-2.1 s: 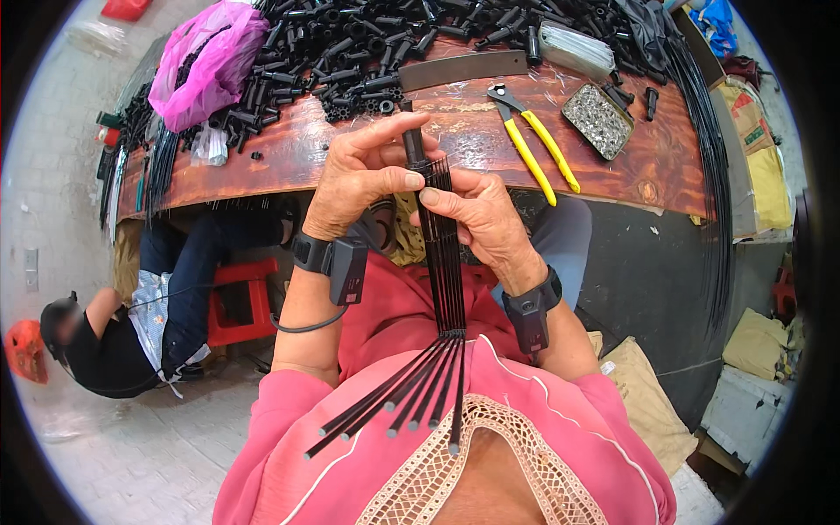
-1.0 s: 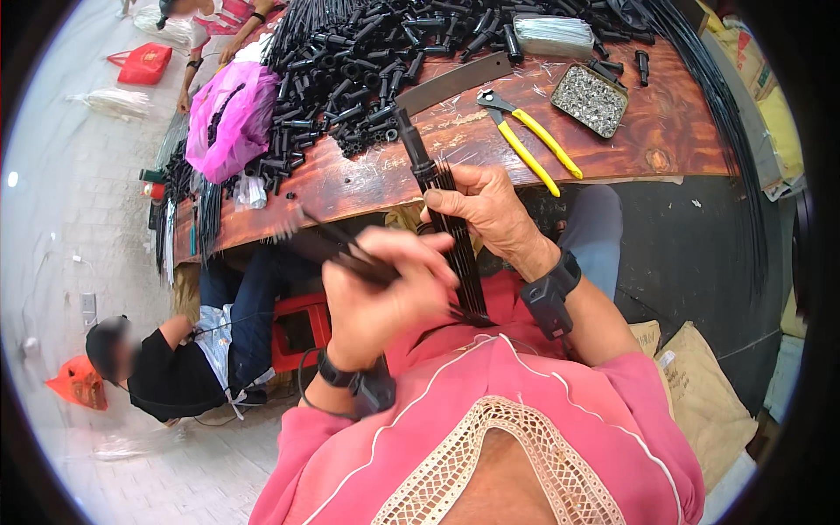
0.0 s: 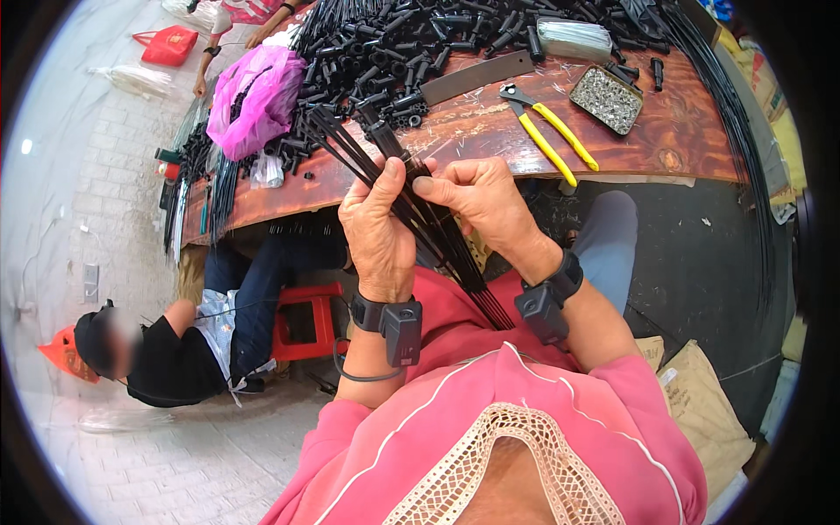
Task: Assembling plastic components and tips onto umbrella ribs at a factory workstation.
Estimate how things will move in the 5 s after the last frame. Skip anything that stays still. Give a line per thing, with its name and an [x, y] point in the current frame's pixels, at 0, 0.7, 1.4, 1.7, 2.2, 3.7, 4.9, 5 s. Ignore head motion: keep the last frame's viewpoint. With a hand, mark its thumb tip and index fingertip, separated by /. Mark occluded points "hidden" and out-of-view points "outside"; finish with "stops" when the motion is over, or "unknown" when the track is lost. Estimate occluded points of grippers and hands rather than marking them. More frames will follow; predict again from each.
bundle of black umbrella ribs with plastic runner: [423, 226] [413, 221] [395, 221] [387, 224] [394, 220] [405, 220] [406, 211] [406, 211]
left hand: [394, 164]/[395, 155] [375, 152]/[387, 144] [342, 162]/[376, 150] [345, 166]/[370, 159] [336, 173]/[376, 158] [351, 173]/[396, 164] [354, 170]/[406, 153] [357, 171]/[410, 156]
right hand: [423, 181]/[435, 205] [403, 179]/[424, 206] [384, 187]/[411, 204] [377, 200]/[398, 210] [382, 201]/[389, 190] [404, 205]/[425, 186] [407, 197]/[418, 190] [407, 197]/[418, 192]

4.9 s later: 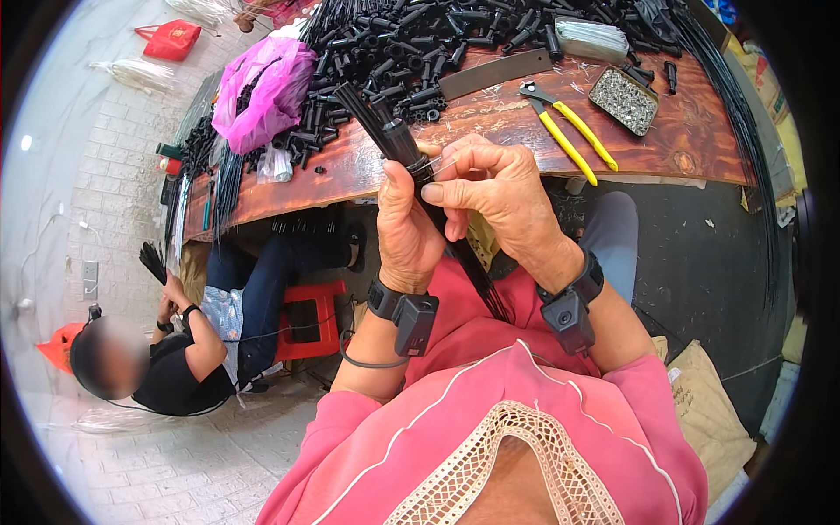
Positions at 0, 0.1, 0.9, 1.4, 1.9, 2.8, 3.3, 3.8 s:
yellow-handled pliers: [563, 127] [563, 127] [563, 127] [563, 127] [563, 127] [563, 127] [557, 119] [534, 165]
left hand: [376, 163]/[429, 148] [379, 164]/[435, 150] [376, 171]/[438, 159] [375, 178]/[434, 162] [372, 173]/[422, 136] [384, 166]/[433, 184] [373, 164]/[434, 164] [360, 156]/[439, 139]
right hand: [432, 192]/[443, 186] [433, 193]/[443, 188] [435, 200]/[439, 184] [432, 201]/[426, 180] [427, 193]/[426, 167] [446, 167]/[452, 164] [558, 174]/[571, 137] [557, 185]/[550, 158]

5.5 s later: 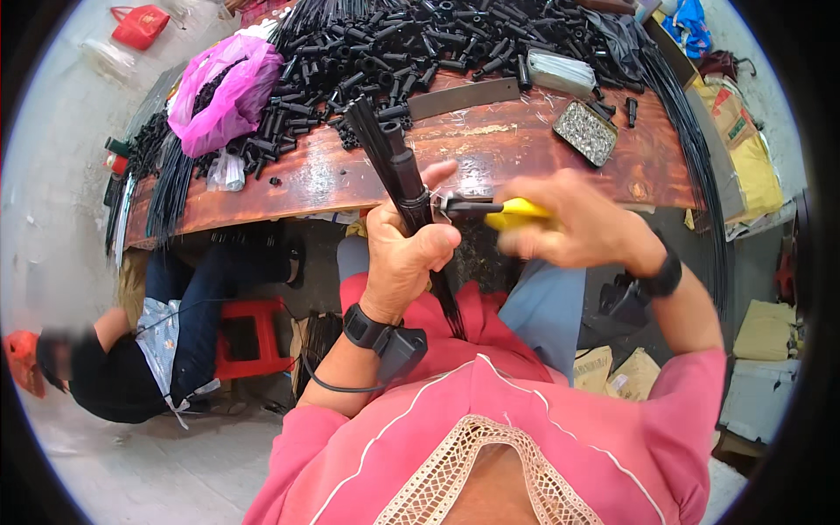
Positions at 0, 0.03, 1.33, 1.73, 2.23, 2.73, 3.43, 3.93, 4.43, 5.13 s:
bundle of black umbrella ribs with plastic runner: [419, 220] [420, 220] [426, 222] [418, 222] [424, 223] [404, 218] [400, 224] [411, 231] [418, 224] [413, 219]
yellow-handled pliers: [505, 211] [500, 227] [502, 237] [495, 220] [503, 209] [476, 201] [465, 205] [492, 195] [506, 197] [497, 211]
left hand: [457, 222]/[454, 178] [458, 227]/[456, 179] [372, 189]/[470, 198] [363, 176]/[462, 195] [373, 174]/[471, 190] [345, 170]/[436, 159] [335, 175]/[419, 161] [341, 205]/[419, 159] [457, 224]/[449, 173] [454, 225]/[456, 186]
right hand: [512, 269]/[504, 242] [510, 278]/[501, 254] [521, 289]/[517, 265] [520, 238]/[514, 203] [548, 214]/[545, 195] [507, 220]/[491, 184] [486, 214]/[483, 164] [515, 208]/[482, 170] [553, 209]/[520, 169] [521, 244]/[508, 186]

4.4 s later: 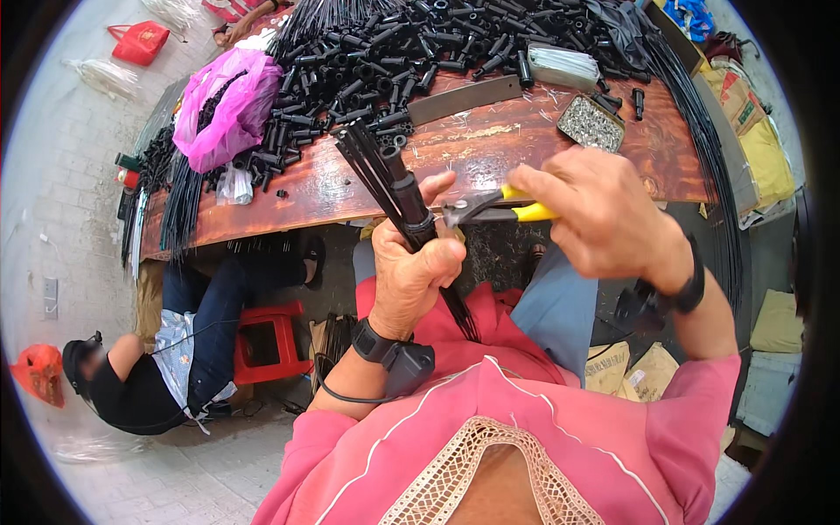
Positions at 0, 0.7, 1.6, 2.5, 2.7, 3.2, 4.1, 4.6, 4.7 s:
yellow-handled pliers: [509, 205] [501, 221] [499, 216] [487, 201] [492, 190] [598, 110] [619, 107] [524, 136] [491, 141]
left hand: [460, 235]/[452, 181] [456, 236]/[460, 194] [355, 181]/[464, 180] [355, 177]/[447, 167] [346, 174]/[433, 159] [336, 184]/[430, 174] [357, 172]/[446, 167] [349, 185]/[436, 172] [344, 187]/[431, 169]
right hand: [560, 214]/[523, 175] [527, 252]/[511, 192] [525, 249]/[515, 208] [509, 202]/[524, 194] [511, 200]/[522, 188] [608, 132]/[604, 122] [580, 136]/[577, 117] [471, 187]/[466, 156] [450, 187]/[444, 158]

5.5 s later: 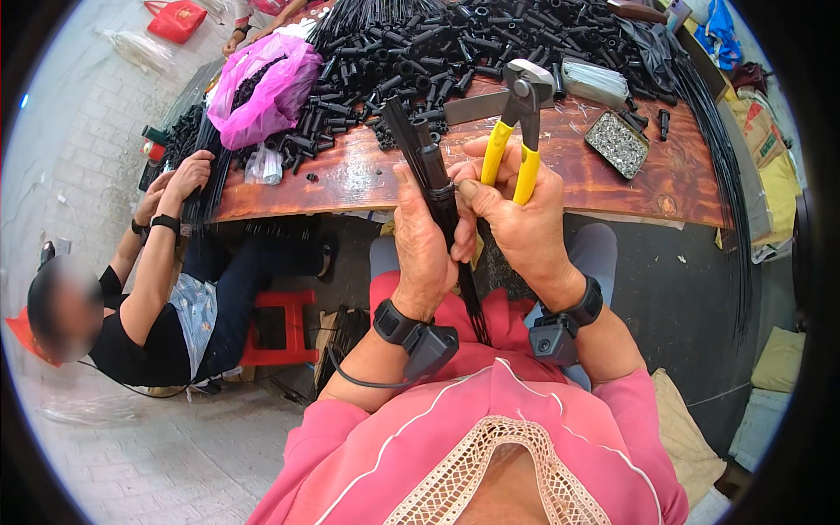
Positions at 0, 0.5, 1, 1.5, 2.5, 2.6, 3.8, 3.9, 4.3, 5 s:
bundle of black umbrella ribs with plastic runner: [444, 219] [444, 221] [443, 221] [445, 221] [448, 225] [447, 225] [426, 227] stops
yellow-handled pliers: [517, 135] [522, 135] [524, 135] [480, 192] [535, 151] [526, 142] [499, 214] [497, 215] [497, 209] [488, 206]
left hand: [389, 169]/[471, 170] [387, 173]/[466, 170] [387, 173]/[464, 171] [382, 172]/[459, 168] [391, 176]/[483, 170] [389, 176]/[480, 167] [371, 177]/[470, 180] [369, 177]/[468, 179] [372, 175]/[470, 177] [362, 174]/[461, 172]
right hand: [466, 178]/[468, 150] [463, 175]/[466, 156] [465, 175]/[469, 157] [466, 192]/[471, 167] [465, 204]/[468, 174] [463, 203]/[466, 175] [534, 231]/[535, 212] [536, 234]/[527, 205] [549, 224]/[521, 169] [532, 221]/[528, 191]

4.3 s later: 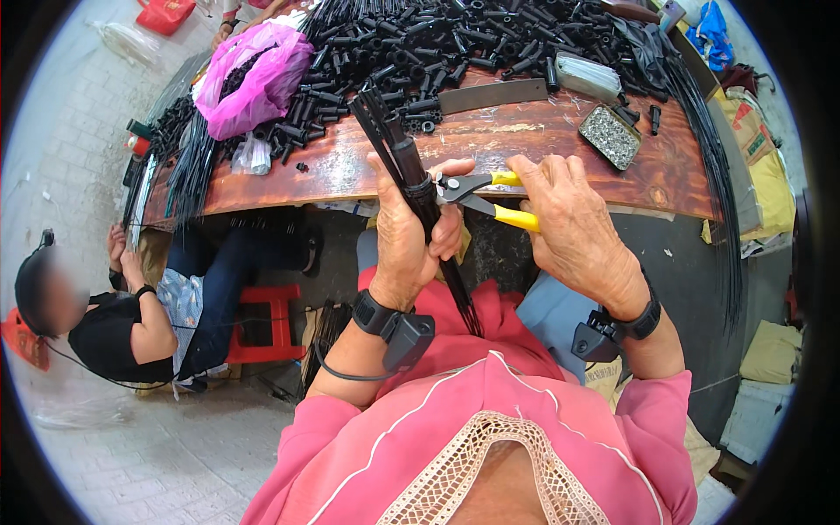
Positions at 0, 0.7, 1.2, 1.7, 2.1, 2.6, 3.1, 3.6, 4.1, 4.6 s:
bundle of black umbrella ribs with plastic runner: [427, 213] [422, 213] [419, 222] [405, 218] [291, 224] [153, 250] [528, 259] [468, 203] [478, 184] [470, 167]
yellow-handled pliers: [496, 197] [488, 193] [491, 195] [532, 128] [544, 145] stops
left hand: [369, 161]/[467, 165] [359, 160]/[458, 160] [362, 167]/[462, 167] [343, 162]/[417, 135] [210, 141]/[236, 113] [83, 220]/[94, 187] [402, 214]/[462, 212] [478, 137]/[463, 93] [489, 131]/[476, 89] [480, 136]/[479, 95]
right hand: [547, 213]/[520, 157] [530, 209]/[526, 179] [538, 197]/[539, 183] [530, 149]/[551, 129] [490, 317]/[485, 310] [487, 305]/[478, 290] [507, 264]/[493, 247] [454, 290]/[467, 283] [503, 61]/[482, 37] [512, 42]/[508, 32]

